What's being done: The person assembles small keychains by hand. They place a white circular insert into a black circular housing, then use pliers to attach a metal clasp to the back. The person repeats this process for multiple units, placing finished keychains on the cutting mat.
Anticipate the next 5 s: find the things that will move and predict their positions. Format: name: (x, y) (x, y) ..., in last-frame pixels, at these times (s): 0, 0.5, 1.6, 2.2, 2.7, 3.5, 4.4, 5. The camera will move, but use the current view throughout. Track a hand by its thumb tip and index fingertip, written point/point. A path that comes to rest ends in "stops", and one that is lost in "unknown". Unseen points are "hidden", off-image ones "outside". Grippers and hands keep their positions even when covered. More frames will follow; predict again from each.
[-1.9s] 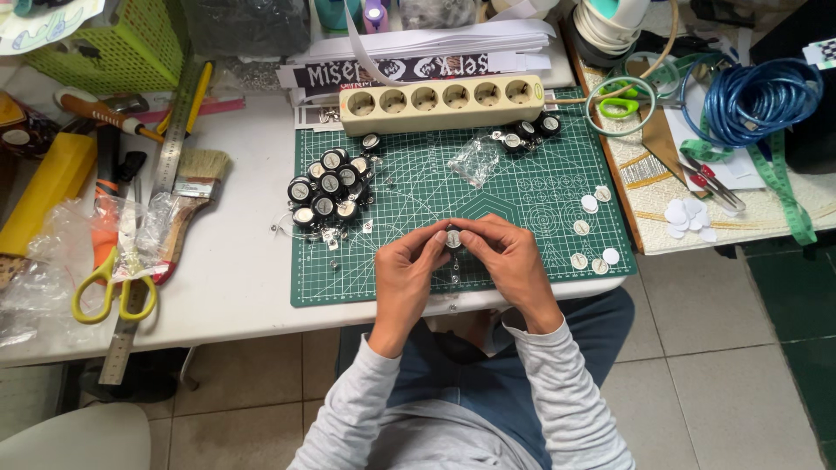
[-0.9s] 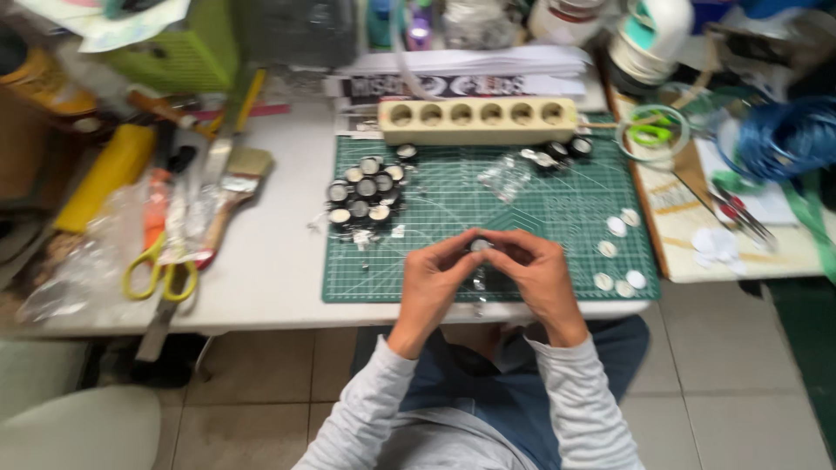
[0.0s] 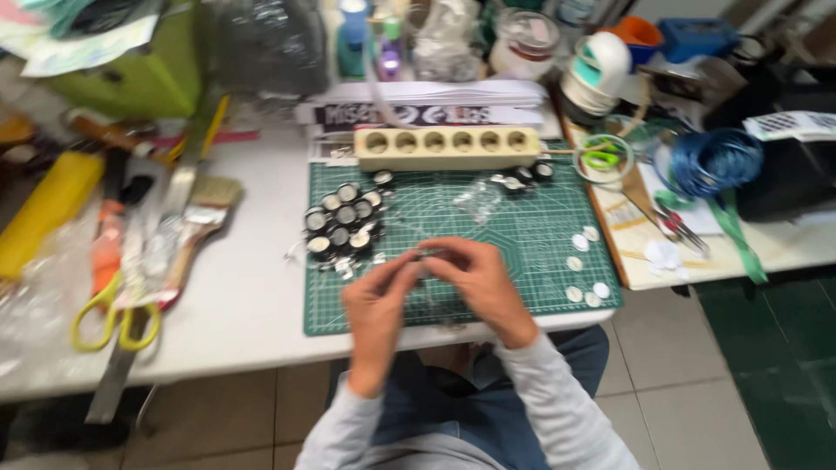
black round badge reel: (421, 257) (370, 223) (367, 244) stops
black round badge reel: (524, 175) (524, 175) (508, 245) (493, 293) (490, 306) (491, 305) (506, 315) (512, 327)
red-handled metal snips: (679, 228) (679, 228) (679, 228) (679, 228) (679, 228) (722, 238) (564, 336) (569, 350)
white round printed insert: hidden hidden (509, 243) (495, 293) (495, 306) (493, 305) (511, 316) (515, 329)
left hand: (412, 269)/(412, 251) (368, 237)/(364, 220) (484, 274)/(494, 250) (470, 290)/(504, 272) (472, 295)/(500, 281) (477, 314)/(494, 280) (488, 309)/(510, 283) (493, 321)/(514, 296)
right hand: (432, 264)/(424, 251) (506, 211)/(508, 204) (547, 240)/(542, 236) (507, 331)/(513, 322) (663, 287)/(670, 278) (716, 248)/(735, 247) (559, 352)/(554, 303) (550, 362)/(548, 313)

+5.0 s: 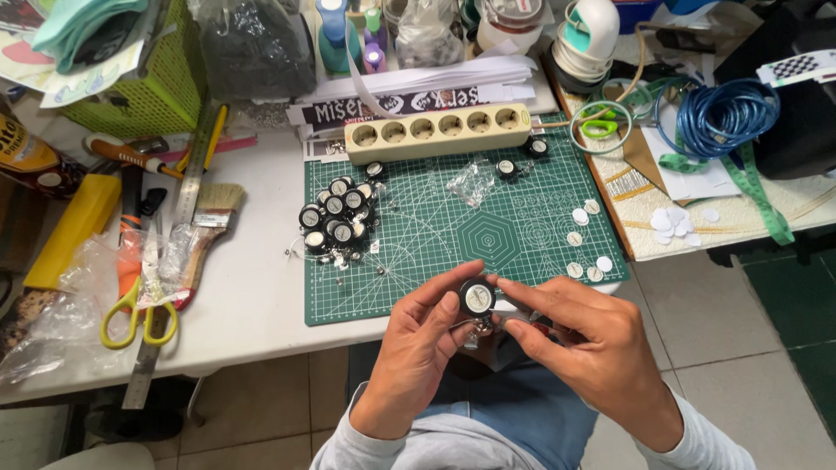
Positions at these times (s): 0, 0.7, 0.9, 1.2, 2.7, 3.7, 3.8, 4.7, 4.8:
black round badge reel: (477, 298) (479, 303) (479, 302) (481, 305) (486, 315) (485, 321) (485, 318) stops
red-handled metal snips: (529, 315) (530, 319) (528, 317) (529, 320) (540, 324) (539, 330) (538, 327) (529, 323) (528, 321)
white round printed insert: (477, 299) (480, 304) (480, 304) (481, 307) (486, 316) (486, 323) (486, 320) (480, 316) (481, 314)
left hand: (451, 293)/(476, 266) (452, 299)/(476, 268) (454, 299)/(478, 268) (454, 300)/(480, 271) (461, 306)/(486, 285) (462, 301)/(500, 295) (464, 304)/(498, 292) (488, 332)/(490, 290) (486, 331)/(490, 292)
right hand: (511, 329)/(503, 279) (514, 330)/(502, 282) (513, 331)/(504, 282) (516, 332)/(506, 284) (523, 338)/(518, 298) (521, 347)/(516, 308) (522, 344)/(517, 305) (515, 337)/(511, 301) (516, 336)/(511, 300)

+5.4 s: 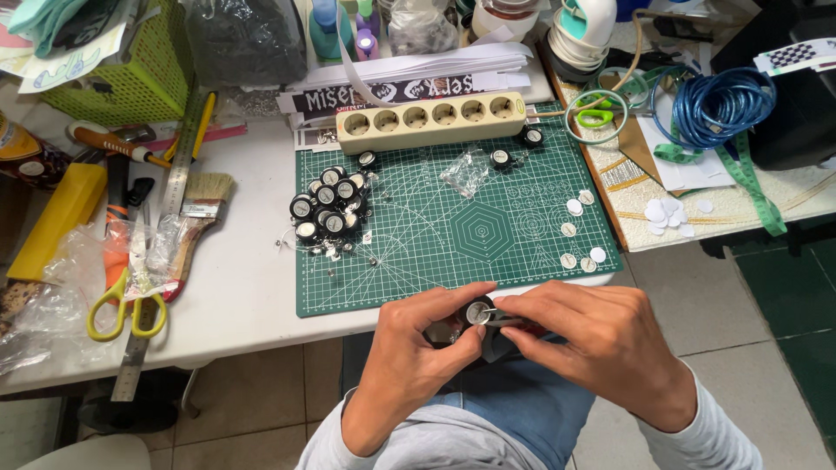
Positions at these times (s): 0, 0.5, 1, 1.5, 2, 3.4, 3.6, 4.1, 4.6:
black round badge reel: (477, 312) (471, 305) (451, 292) (463, 288) (478, 306) (475, 308) (477, 310) stops
red-handled metal snips: (515, 320) (523, 314) (660, 151) (660, 165) stops
white round printed insert: (478, 313) (471, 306) (450, 293) (462, 291) (478, 306) (475, 308) (477, 310) stops
left hand: (480, 330)/(491, 285) (471, 324)/(478, 274) (451, 308)/(453, 260) (466, 305)/(464, 253) (484, 321)/(486, 269) (480, 333)/(478, 271) (480, 330)/(483, 273) (483, 332)/(487, 277) (484, 334)/(486, 279)
right hand: (511, 332)/(506, 301) (522, 329)/(515, 296) (647, 158)/(659, 146) (582, 204)/(591, 175) (498, 323)/(491, 305) (498, 324)/(490, 313) (489, 325)/(488, 313) (494, 319)/(495, 313) (492, 317)/(498, 313)

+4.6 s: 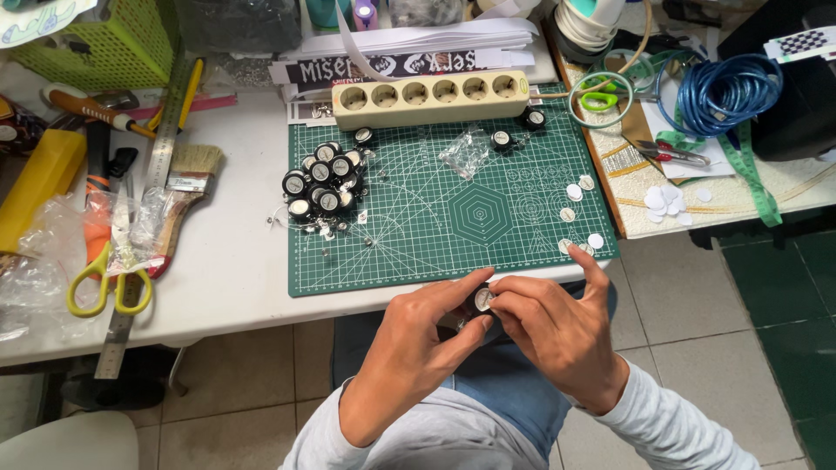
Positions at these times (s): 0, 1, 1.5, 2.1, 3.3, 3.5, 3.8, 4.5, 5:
black round badge reel: (483, 299) (482, 300) (482, 299) (481, 298) (466, 285) (462, 282) (442, 283) (452, 314) (435, 301)
white round printed insert: (485, 299) (483, 300) (483, 299) (484, 297) (525, 278) (520, 287) (512, 281) (498, 292) (482, 278)
left hand: (485, 323)/(489, 267) (485, 323)/(488, 269) (485, 323)/(489, 269) (486, 323)/(490, 269) (472, 302)/(465, 249) (468, 293)/(456, 257) (455, 298)/(453, 269) (492, 308)/(492, 302) (470, 290)/(477, 289)
right hand: (493, 306)/(499, 302) (490, 306)/(499, 300) (493, 304)/(501, 299) (492, 303)/(501, 298) (538, 280)/(539, 280) (533, 288)/(534, 288) (525, 285)/(527, 283) (499, 302)/(509, 312) (510, 301)/(537, 289)

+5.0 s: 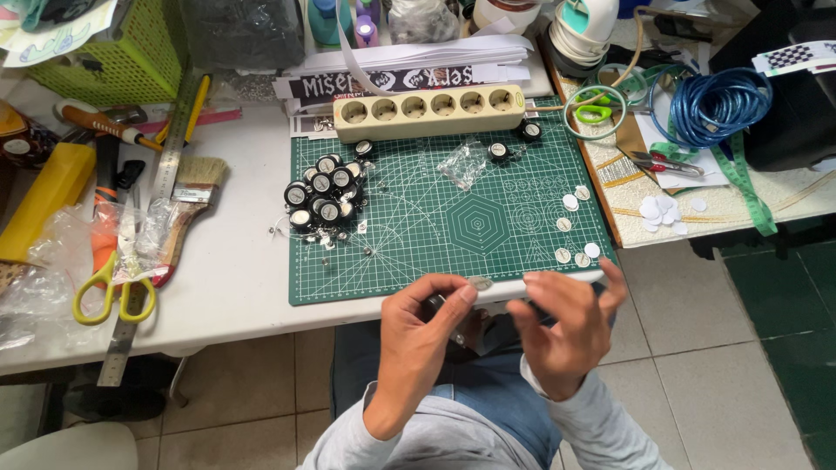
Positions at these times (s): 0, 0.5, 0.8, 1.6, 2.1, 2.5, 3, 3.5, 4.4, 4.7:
black round badge reel: (434, 305) (431, 304) (426, 289) (433, 280) (432, 278) (431, 277) (432, 264) stops
white round printed insert: (479, 282) (478, 279) (463, 278) (458, 288) (467, 288) (472, 276) (464, 262) (442, 258) (435, 261) (435, 261)
left hand: (467, 293)/(475, 293) (468, 287)/(464, 286) (451, 279)/(442, 277) (451, 281)/(440, 282) (438, 256)/(433, 264) (411, 271)/(442, 255) (413, 264)/(423, 238) stops
right hand: (506, 304)/(532, 292) (500, 277)/(507, 262) (487, 276)/(484, 257) (469, 286)/(464, 256) (473, 284)/(471, 252) (484, 273)/(481, 241) (489, 255)/(481, 223) (470, 256)/(466, 221) (462, 260)/(458, 222) (463, 261)/(457, 223)

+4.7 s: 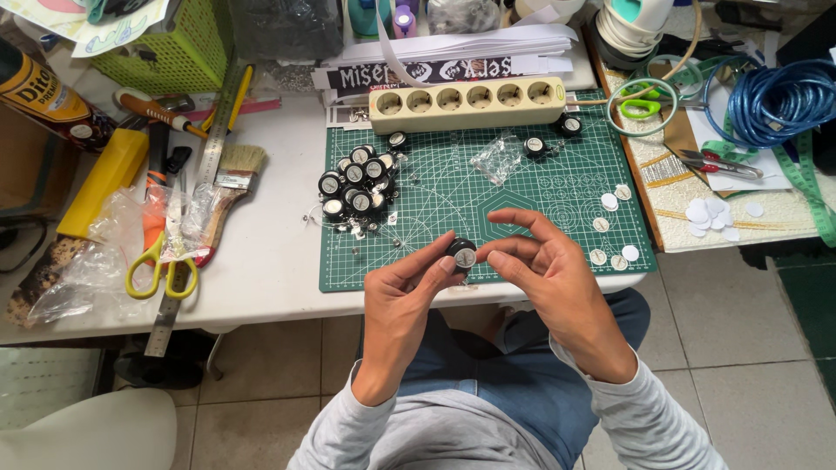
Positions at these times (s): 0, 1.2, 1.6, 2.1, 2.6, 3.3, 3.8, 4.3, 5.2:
right hand: (494, 258)/(490, 220) (492, 257)/(488, 221) (491, 257)/(487, 224) (491, 256)/(488, 227) (492, 256)/(489, 226) (491, 259)/(494, 226) (489, 268)/(497, 222) (490, 279)/(501, 225) (483, 266)/(474, 250)

